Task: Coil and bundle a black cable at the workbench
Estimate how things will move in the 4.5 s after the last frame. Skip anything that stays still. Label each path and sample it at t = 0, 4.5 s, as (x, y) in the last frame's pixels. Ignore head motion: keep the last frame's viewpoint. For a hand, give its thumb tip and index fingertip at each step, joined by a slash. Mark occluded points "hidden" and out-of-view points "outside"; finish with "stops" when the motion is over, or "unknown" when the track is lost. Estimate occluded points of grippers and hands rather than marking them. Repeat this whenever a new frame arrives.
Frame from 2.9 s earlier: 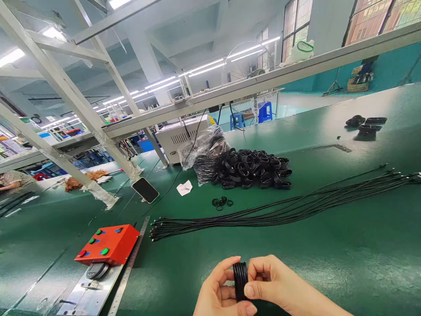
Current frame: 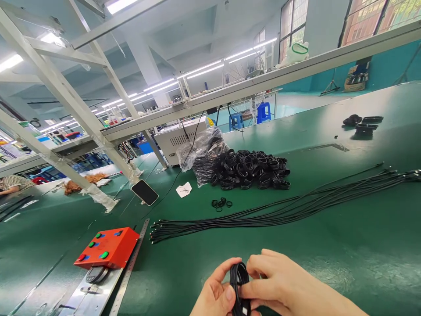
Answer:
coiled black cable: (239, 288) (240, 277)
left hand: (232, 283)/(242, 259) (233, 270)/(230, 264)
right hand: (251, 290)/(244, 302) (244, 285)/(250, 283)

